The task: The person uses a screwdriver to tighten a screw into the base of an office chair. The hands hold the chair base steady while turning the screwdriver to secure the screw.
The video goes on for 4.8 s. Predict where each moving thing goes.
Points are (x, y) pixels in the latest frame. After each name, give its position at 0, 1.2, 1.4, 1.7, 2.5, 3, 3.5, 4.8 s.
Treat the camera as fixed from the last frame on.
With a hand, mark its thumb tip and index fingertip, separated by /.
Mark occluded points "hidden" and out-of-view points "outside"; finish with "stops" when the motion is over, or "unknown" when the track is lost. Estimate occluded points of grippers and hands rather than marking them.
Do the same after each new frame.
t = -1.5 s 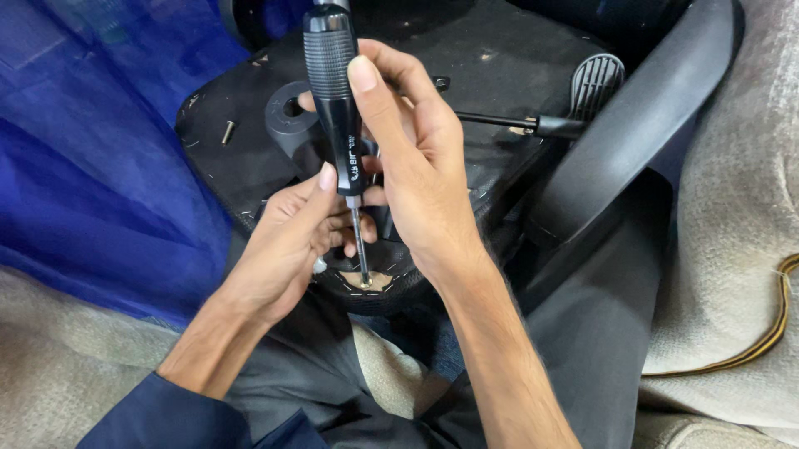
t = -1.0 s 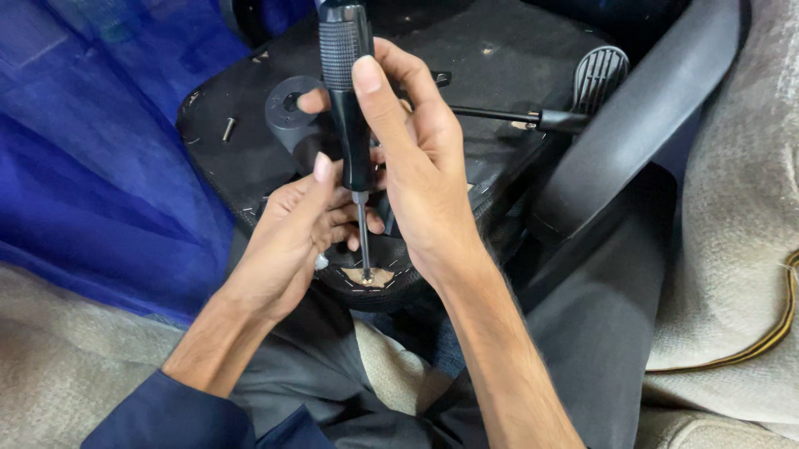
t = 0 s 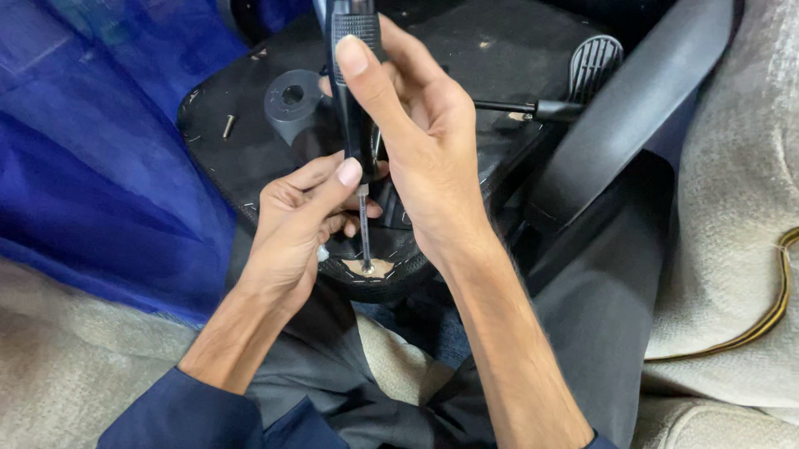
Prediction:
black-handled screwdriver: (358, 122) (354, 124) (343, 127) (352, 125) (347, 128) (350, 127) (355, 125) (341, 133)
left hand: (348, 164)/(373, 162) (355, 179)/(362, 151) (326, 154)/(379, 162) (356, 173)/(370, 162) (322, 155)/(380, 166) (323, 155)/(376, 164) (314, 149)/(373, 163) (325, 160)/(378, 173)
right hand: (342, 39)/(341, 13) (347, 57)/(349, 26) (366, 55)/(332, 51) (322, 71)/(356, 6) (353, 47)/(333, 40) (348, 46)/(341, 35) (335, 40)/(352, 24) (350, 6)/(302, 57)

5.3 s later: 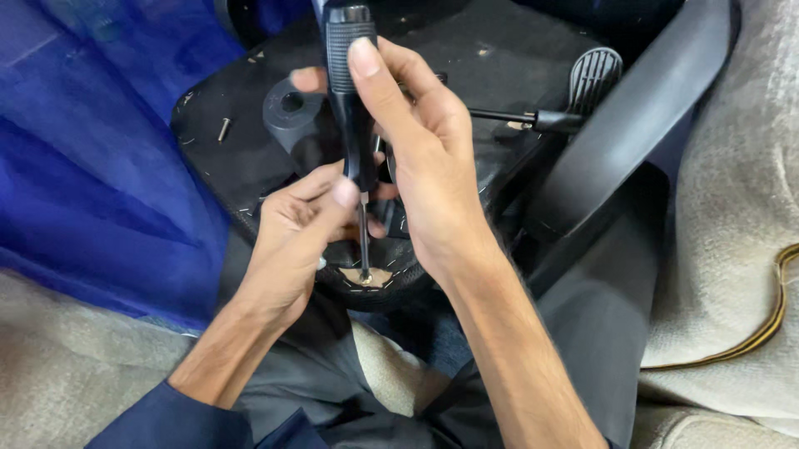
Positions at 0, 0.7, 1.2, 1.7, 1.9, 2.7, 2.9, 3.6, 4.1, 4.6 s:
left hand: (352, 184)/(379, 166) (334, 170)/(377, 168) (333, 175)/(363, 159) (338, 178)/(367, 165) (331, 169)/(383, 180) (336, 175)/(371, 165) (332, 169)/(381, 173) (338, 162)/(380, 172) (355, 178)/(383, 164) (343, 170)/(386, 177)
right hand: (365, 43)/(335, 54) (367, 58)/(322, 68) (347, 90)/(352, 54) (342, 91)/(342, 59) (369, 92)/(360, 64) (348, 91)/(343, 70) (376, 76)/(336, 73) (353, 83)/(332, 75) (383, 87)/(340, 103) (375, 87)/(348, 62)

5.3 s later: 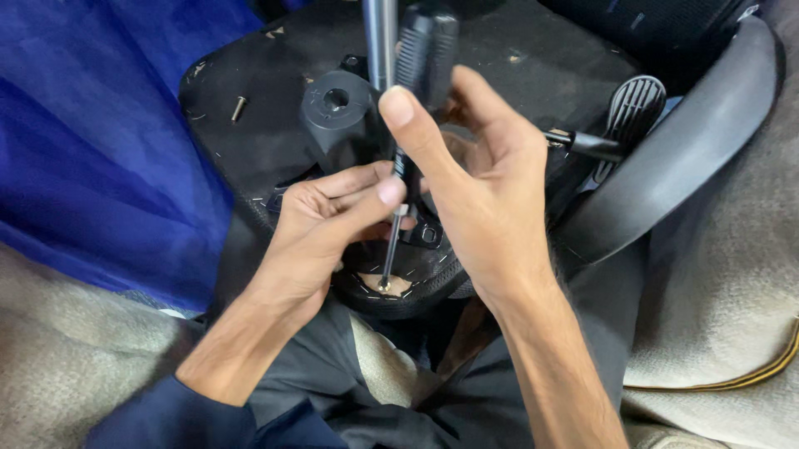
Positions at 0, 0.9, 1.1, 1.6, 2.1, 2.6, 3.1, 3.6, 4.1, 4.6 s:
black-handled screwdriver: (409, 147) (402, 128) (400, 130) (390, 132) (388, 137) (386, 136) (377, 138) (384, 140) (371, 144) (386, 140)
left hand: (391, 184)/(414, 174) (370, 169)/(410, 149) (389, 184)/(408, 160) (393, 176)/(410, 147) (377, 163)/(409, 141) (375, 171)/(399, 156) (393, 192)/(374, 179) (387, 182)/(380, 158) (375, 178)/(387, 155) (349, 165)/(378, 147)
right hand: (399, 105)/(393, 87) (423, 57)/(378, 21) (407, 56)/(371, 33) (412, 62)/(372, 28) (410, 52)/(369, 4) (420, 64)/(374, 38) (380, 64)/(361, 34) (360, 80)/(344, 26) (391, 63)/(356, 50) (405, 72)/(374, 35)

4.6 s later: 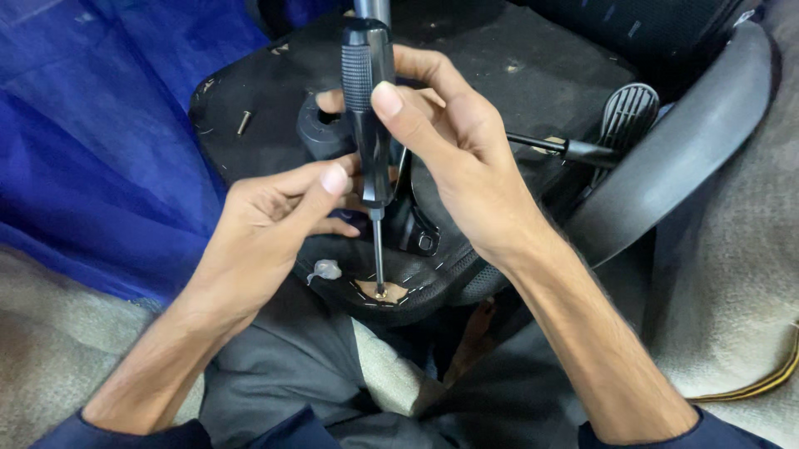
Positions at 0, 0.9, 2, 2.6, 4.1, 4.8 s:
left hand: (339, 176)/(370, 158) (368, 194)/(373, 171) (366, 195)/(389, 177) (363, 197)/(394, 191) (350, 184)/(402, 180) (365, 185)/(410, 195)
right hand: (385, 88)/(358, 53) (371, 105)/(336, 74) (375, 86)/(348, 66) (383, 92)/(365, 52) (377, 75)/(359, 49) (389, 62)/(347, 65)

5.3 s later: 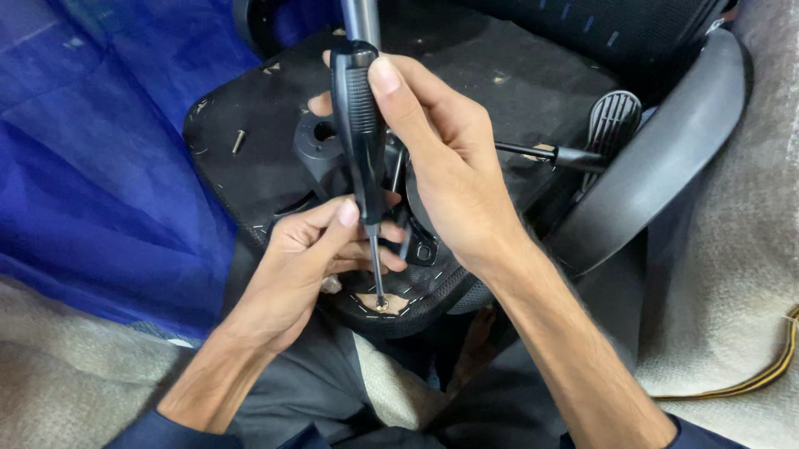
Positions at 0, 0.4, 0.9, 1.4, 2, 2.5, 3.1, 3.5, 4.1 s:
left hand: (355, 204)/(397, 204) (347, 201)/(396, 205) (341, 204)/(388, 200) (362, 215)/(386, 195) (345, 208)/(385, 201) (346, 204)/(384, 197) (343, 205)/(392, 203) (369, 220)/(391, 200) (347, 208)/(396, 204)
right hand: (377, 68)/(333, 70) (375, 73)/(356, 66) (372, 76)/(348, 65) (359, 99)/(365, 64) (352, 98)/(351, 67) (342, 105)/(353, 66) (387, 102)/(373, 68) (366, 114)/(364, 69) (378, 105)/(360, 76)

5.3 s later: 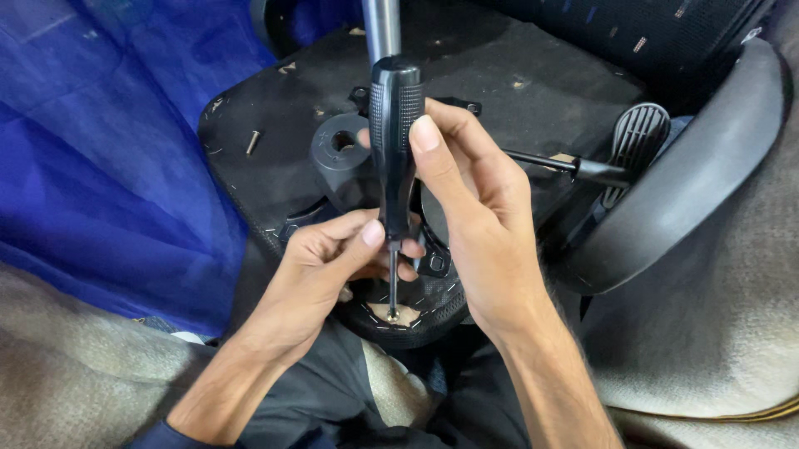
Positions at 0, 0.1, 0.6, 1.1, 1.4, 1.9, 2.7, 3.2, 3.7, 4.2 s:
left hand: (376, 223)/(413, 217) (385, 232)/(410, 212) (382, 228)/(405, 208) (382, 229)/(408, 216) (361, 206)/(414, 205) (359, 208)/(409, 207) (389, 228)/(403, 212) (391, 229)/(409, 215) (395, 240)/(410, 214) (386, 229)/(405, 210)
right hand: (427, 134)/(396, 113) (419, 123)/(373, 131) (408, 111)/(367, 110) (417, 95)/(370, 99) (390, 105)/(384, 74) (396, 109)/(386, 76) (392, 118)/(374, 83) (374, 129)/(365, 85) (384, 116)/(365, 85) (402, 103)/(366, 91)

